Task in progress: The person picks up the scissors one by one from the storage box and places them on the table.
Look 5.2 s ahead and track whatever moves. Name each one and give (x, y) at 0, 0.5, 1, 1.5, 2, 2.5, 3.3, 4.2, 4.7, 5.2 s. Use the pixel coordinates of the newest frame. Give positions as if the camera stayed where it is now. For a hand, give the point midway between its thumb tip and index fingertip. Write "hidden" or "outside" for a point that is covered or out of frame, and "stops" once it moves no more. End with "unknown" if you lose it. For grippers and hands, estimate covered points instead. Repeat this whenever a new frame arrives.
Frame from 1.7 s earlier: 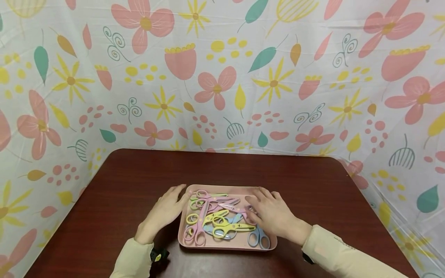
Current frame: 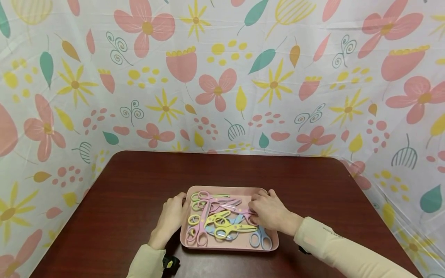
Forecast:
pink scissors: (241, 211) (241, 209) (247, 199) (271, 180) (287, 174) (296, 172) (310, 170) (313, 172) stops
right hand: (261, 218) (261, 216) (266, 205) (288, 186) (302, 181) (310, 179) (321, 179) (323, 180) (323, 179) (325, 172)

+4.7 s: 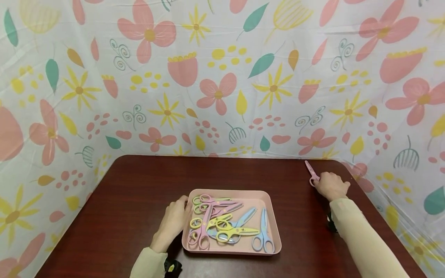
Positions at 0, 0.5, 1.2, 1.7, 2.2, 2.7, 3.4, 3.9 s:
right hand: (324, 182) (327, 175) (308, 168) (285, 170) (265, 181) (250, 203) (225, 226) (215, 241)

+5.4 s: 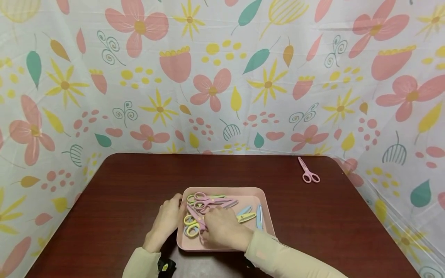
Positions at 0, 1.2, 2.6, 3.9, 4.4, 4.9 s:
pink scissors: (200, 221) (235, 189) (284, 166) stops
right hand: (216, 232) (252, 200) (293, 173) (296, 173) stops

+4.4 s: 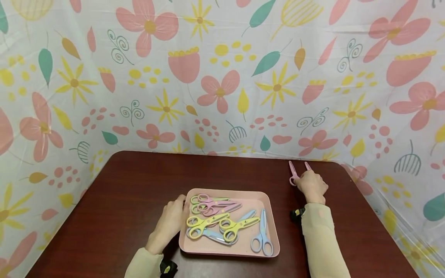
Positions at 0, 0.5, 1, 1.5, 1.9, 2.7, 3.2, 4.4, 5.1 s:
blue scissors: (262, 235) (262, 235) (262, 235) (262, 235) (262, 235) (262, 235) (262, 235) (258, 232) (255, 227)
right hand: (303, 182) (303, 179) (308, 172) (299, 162) (294, 162) (269, 174) (262, 211) (268, 239) (266, 238)

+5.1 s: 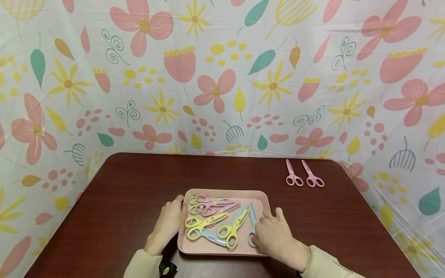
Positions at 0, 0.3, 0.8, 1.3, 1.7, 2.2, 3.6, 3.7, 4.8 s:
blue scissors: (254, 226) (250, 221) (251, 215) (250, 213) (253, 212) (268, 203) (272, 172) stops
right hand: (265, 237) (263, 231) (263, 222) (264, 219) (268, 217) (284, 211) (284, 178) stops

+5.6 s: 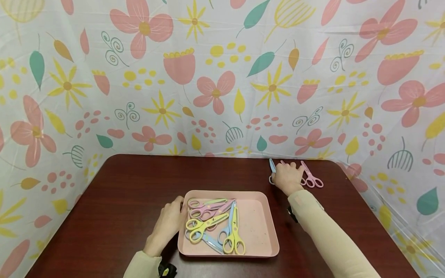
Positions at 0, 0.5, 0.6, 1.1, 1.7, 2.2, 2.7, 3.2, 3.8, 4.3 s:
yellow scissors: (235, 232) (235, 232) (235, 232) (235, 232) (235, 232) (232, 233) (234, 233) (240, 230) (241, 230) (244, 225)
right hand: (284, 174) (276, 175) (273, 175) (261, 184) (246, 223) (240, 257) (244, 249) (251, 241) (257, 242) (262, 231)

